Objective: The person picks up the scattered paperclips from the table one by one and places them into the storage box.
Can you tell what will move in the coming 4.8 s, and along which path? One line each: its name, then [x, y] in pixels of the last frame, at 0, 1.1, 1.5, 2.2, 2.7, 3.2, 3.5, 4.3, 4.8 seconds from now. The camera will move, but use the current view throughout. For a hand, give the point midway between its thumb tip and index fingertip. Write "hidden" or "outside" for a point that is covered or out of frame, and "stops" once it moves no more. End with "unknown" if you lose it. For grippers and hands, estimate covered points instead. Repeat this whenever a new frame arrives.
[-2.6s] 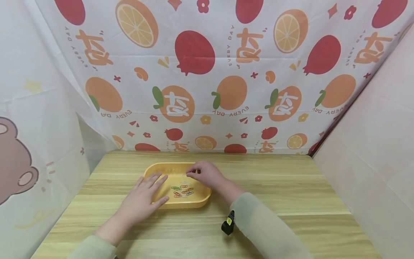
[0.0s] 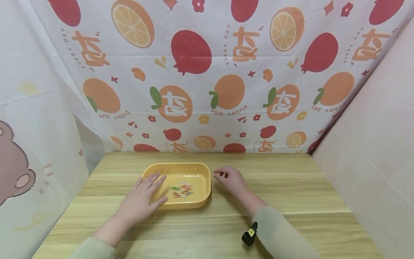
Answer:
small blue paperclip: [223, 183] [223, 183] [223, 183] [223, 183] [222, 184] [223, 184] [224, 186] [227, 181] [216, 173]
right hand: [203, 175] [214, 181] [213, 183] [213, 185] [214, 185] [215, 187] [214, 187] [217, 182] [207, 176]

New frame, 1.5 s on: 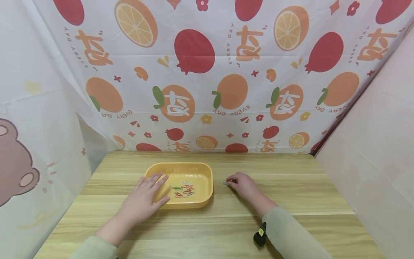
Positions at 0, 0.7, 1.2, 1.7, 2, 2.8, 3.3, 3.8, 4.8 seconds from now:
small blue paperclip: [225, 183] [225, 183] [224, 185] [225, 185] [226, 186] [229, 181] [218, 173] [198, 170] [184, 183]
right hand: [215, 183] [215, 185] [216, 186] [217, 187] [216, 187] [219, 182] [209, 176] [189, 172] [172, 184]

